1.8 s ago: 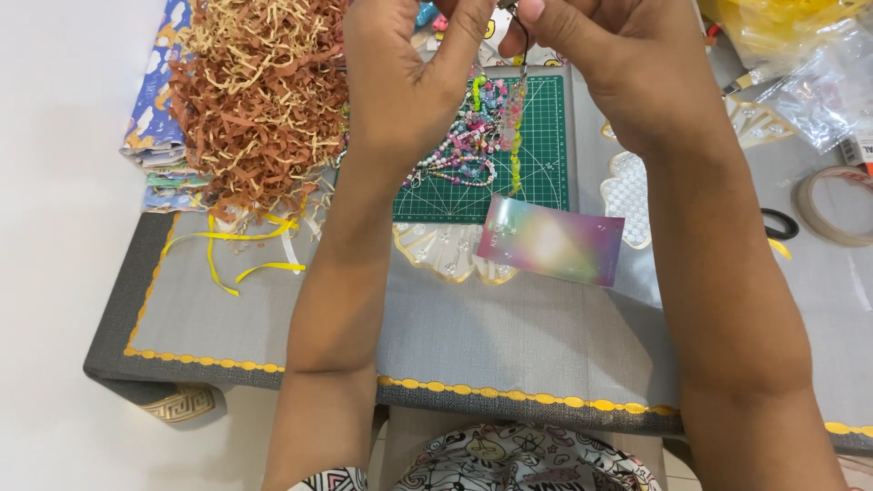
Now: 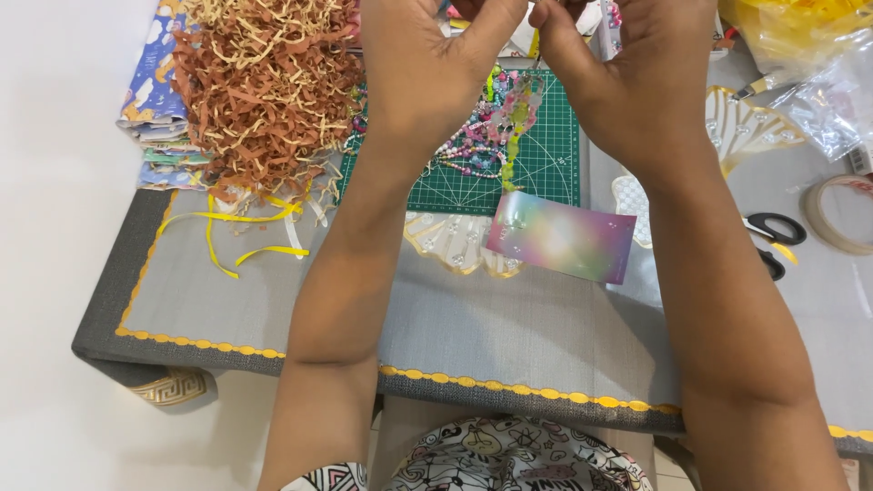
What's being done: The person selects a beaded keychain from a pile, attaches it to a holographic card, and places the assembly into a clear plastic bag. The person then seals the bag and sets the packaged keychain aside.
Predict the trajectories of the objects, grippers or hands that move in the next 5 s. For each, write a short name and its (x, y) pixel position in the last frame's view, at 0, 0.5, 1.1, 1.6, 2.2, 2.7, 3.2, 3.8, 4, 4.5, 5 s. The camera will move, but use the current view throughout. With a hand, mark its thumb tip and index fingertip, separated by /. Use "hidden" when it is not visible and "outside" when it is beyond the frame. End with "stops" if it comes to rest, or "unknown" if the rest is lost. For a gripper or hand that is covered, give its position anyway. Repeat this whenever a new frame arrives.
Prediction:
holographic keychain card: (561, 239) (561, 239) (561, 239) (581, 244) (538, 234) (533, 229) (526, 223) (523, 232) (523, 230) (525, 222) (523, 203)
green and pink beaded keychain: hidden hidden (539, 208) (574, 236) (528, 247) (528, 249) (527, 247) (525, 259) (530, 258) (541, 259) (544, 255)

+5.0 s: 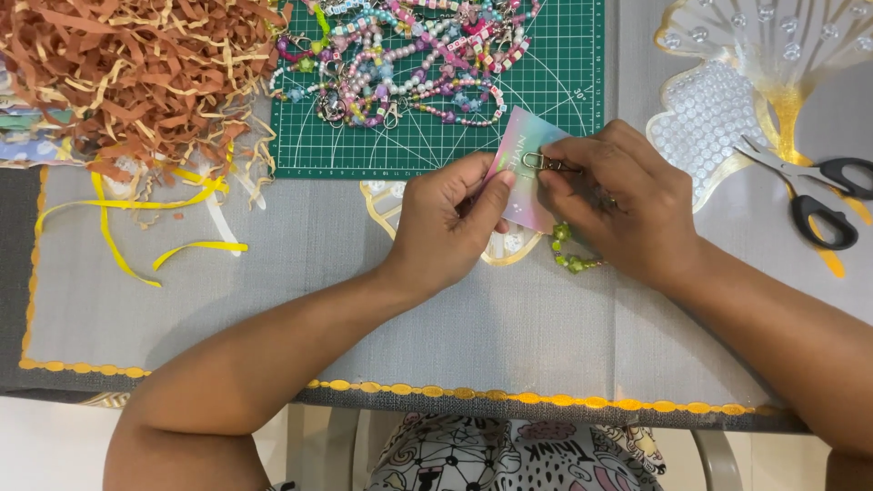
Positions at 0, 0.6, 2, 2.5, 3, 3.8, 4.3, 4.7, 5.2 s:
holographic keychain card: (539, 180) (532, 179) (537, 192) (542, 191) (535, 207) (546, 192) (537, 199) (534, 195) (532, 189)
green and pink beaded keychain: (563, 243) (562, 238) (574, 261) (582, 265) (578, 279) (579, 291) (584, 292) (579, 291) (578, 287)
left hand: (509, 180)/(518, 197) (506, 178)/(504, 193) (522, 193)/(522, 208) (532, 202)/(522, 229) (526, 218)/(525, 226) (520, 216)/(508, 230) (520, 213)/(528, 213) (519, 207)/(518, 222) (508, 195)/(497, 139)
right hand: (545, 171)/(552, 151) (555, 165)/(565, 151) (546, 175)/(559, 159) (555, 172)/(562, 160) (541, 196)/(556, 182) (538, 218)/(553, 213) (543, 214)/(544, 210) (540, 224)/(546, 209) (562, 208)/(560, 217)

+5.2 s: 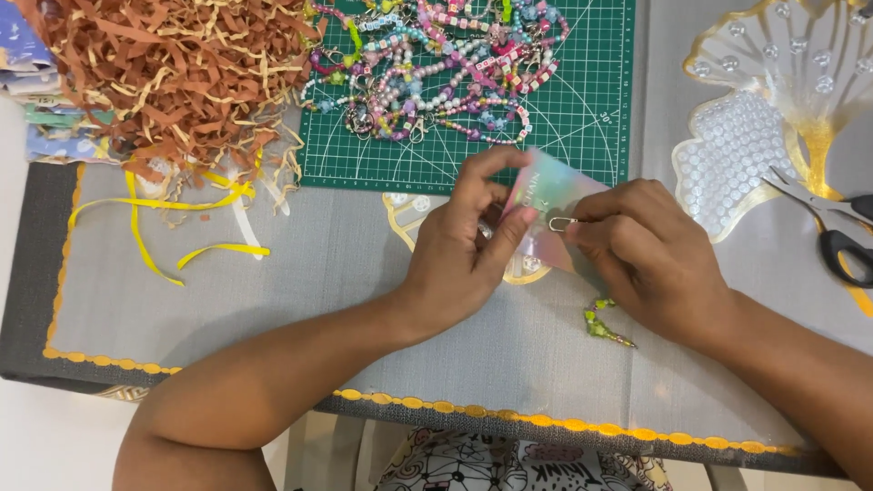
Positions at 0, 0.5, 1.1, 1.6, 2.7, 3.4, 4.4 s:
holographic keychain card: (557, 211) (555, 222) (579, 237) (582, 255) (584, 256) (577, 248) (594, 214)
green and pink beaded keychain: (597, 311) (598, 314) (621, 258) outside hidden (448, 48) (448, 48)
pink and purple beaded keychain: (486, 128) (486, 128) (486, 128) (486, 128) (441, 124) (591, 150) (624, 187)
left hand: (532, 215)/(524, 160) (548, 232)/(542, 237) (515, 213)/(527, 202) (514, 221)/(525, 204) (518, 218)/(525, 206) (506, 215)/(519, 176) (578, 148)/(580, 148)
right hand: (585, 231)/(582, 240) (565, 241)/(570, 227) (642, 174)/(634, 174) outside (446, 126)/(457, 123) (595, 131)/(596, 120) (613, 144)/(608, 136)

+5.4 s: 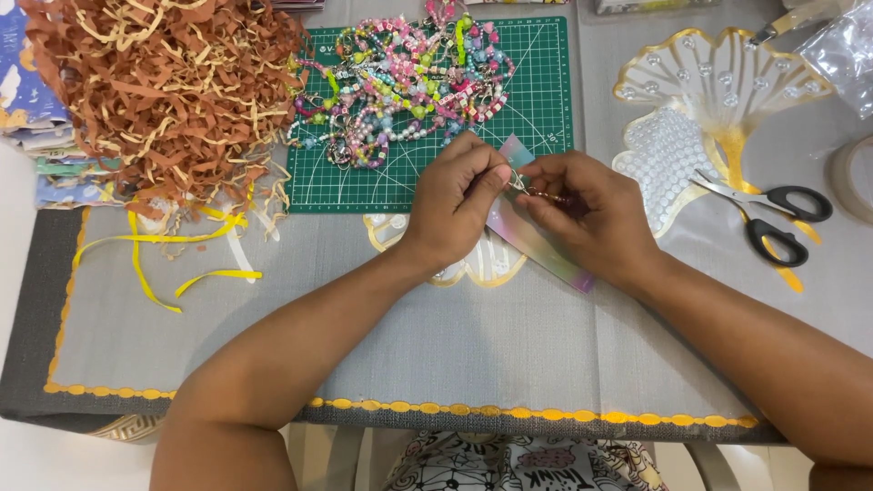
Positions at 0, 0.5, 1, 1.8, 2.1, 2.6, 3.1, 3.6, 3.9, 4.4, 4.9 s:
holographic keychain card: (535, 226) (530, 222) (525, 217) (526, 233) (527, 236) (532, 230) (536, 223) (540, 225) (538, 224) (522, 184) (547, 145)
pink and purple beaded keychain: (548, 196) (540, 203) (543, 217) (536, 237) (537, 241) (538, 238) (543, 232) (544, 234) (547, 233) (534, 216) (541, 185)
left hand: (502, 163)/(504, 188) (498, 157)/(511, 172) (492, 162)/(488, 133) (493, 175)/(476, 129) (499, 174)/(475, 133) (502, 169)/(479, 128) (505, 191)/(482, 124) (507, 193)/(484, 122) (503, 178)/(480, 120) (475, 142)/(450, 88) (535, 216)/(533, 181)
right hand: (521, 195)/(524, 173) (522, 203)/(530, 181) (531, 202)/(537, 187) (524, 219)/(527, 204) (522, 229)/(526, 209) (526, 224)/(528, 201) (535, 206)/(537, 189) (534, 212)/(536, 192) (538, 208)/(537, 187) (547, 183)/(558, 130) (570, 147)/(570, 145)

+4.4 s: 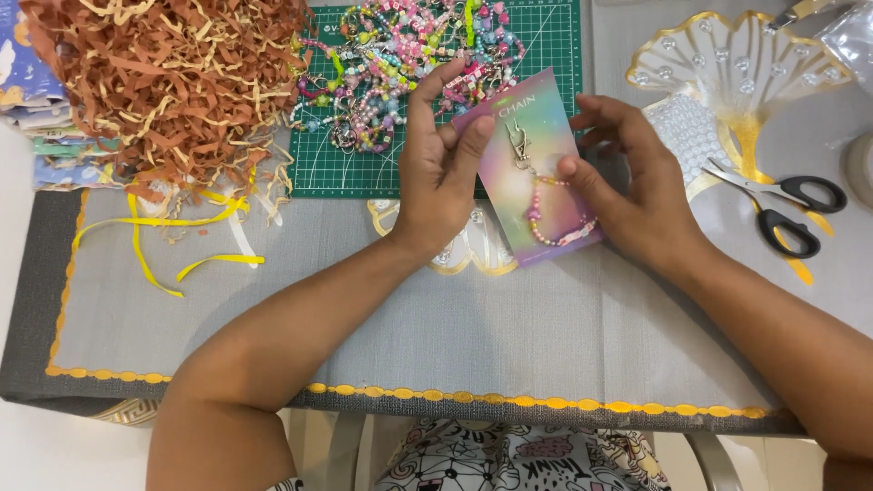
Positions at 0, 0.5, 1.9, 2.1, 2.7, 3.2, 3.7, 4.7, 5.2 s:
holographic keychain card: (532, 169) (558, 130) (567, 112) stops
pink and purple beaded keychain: (546, 202) (551, 171) (569, 141) stops
clear plastic bag: hidden hidden outside outside (571, 131) (510, 92) (496, 161) (553, 250) (552, 269)
left hand: (487, 124)/(462, 67) (545, 202)/(544, 166) (553, 230)/(560, 166) (555, 228)/(562, 165) (544, 223)/(573, 149) (503, 134)/(516, 121) (452, 102)/(480, 75) (511, 159)/(557, 155) (564, 265)/(589, 214)
right hand: (559, 168)/(572, 114) (584, 131)/(583, 130) outside/(872, 22) outside (638, 167)/(684, 102) (622, 126)/(622, 112) (587, 177)/(593, 171) (592, 159)/(590, 155) (580, 198)/(582, 194)

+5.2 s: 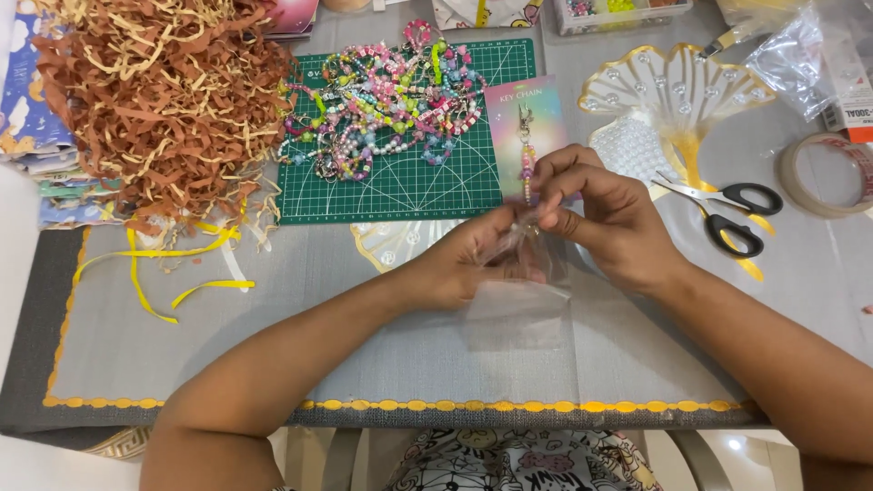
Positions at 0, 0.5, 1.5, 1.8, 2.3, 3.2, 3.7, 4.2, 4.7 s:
holographic keychain card: (528, 136) (528, 136) (537, 144) (608, 80) (628, 83) (630, 91) (637, 107) (617, 104) (637, 92)
pink and purple beaded keychain: (528, 161) (528, 161) (537, 179) (577, 109) (619, 123) (586, 140) (588, 162) (582, 164) (608, 153)
clear plastic bag: (518, 284) (516, 308) (504, 256) (505, 249) (499, 251) (502, 268) (506, 265) (508, 273) (507, 254)
left hand: (530, 279)/(549, 231) (538, 290)/(539, 270) (520, 233)/(508, 192) (512, 223)/(498, 181) (517, 225)/(500, 182) (530, 245)/(511, 178) (529, 245)/(508, 175) (528, 243)/(510, 173) (522, 236)/(524, 181)
right hand: (536, 216)/(538, 213) (529, 227)/(531, 223) (571, 167)/(568, 163) (611, 120)/(627, 136) (633, 118)/(642, 129) (590, 145)/(590, 152) (579, 156)/(582, 154) (579, 156)/(604, 180) (618, 137)/(630, 159)

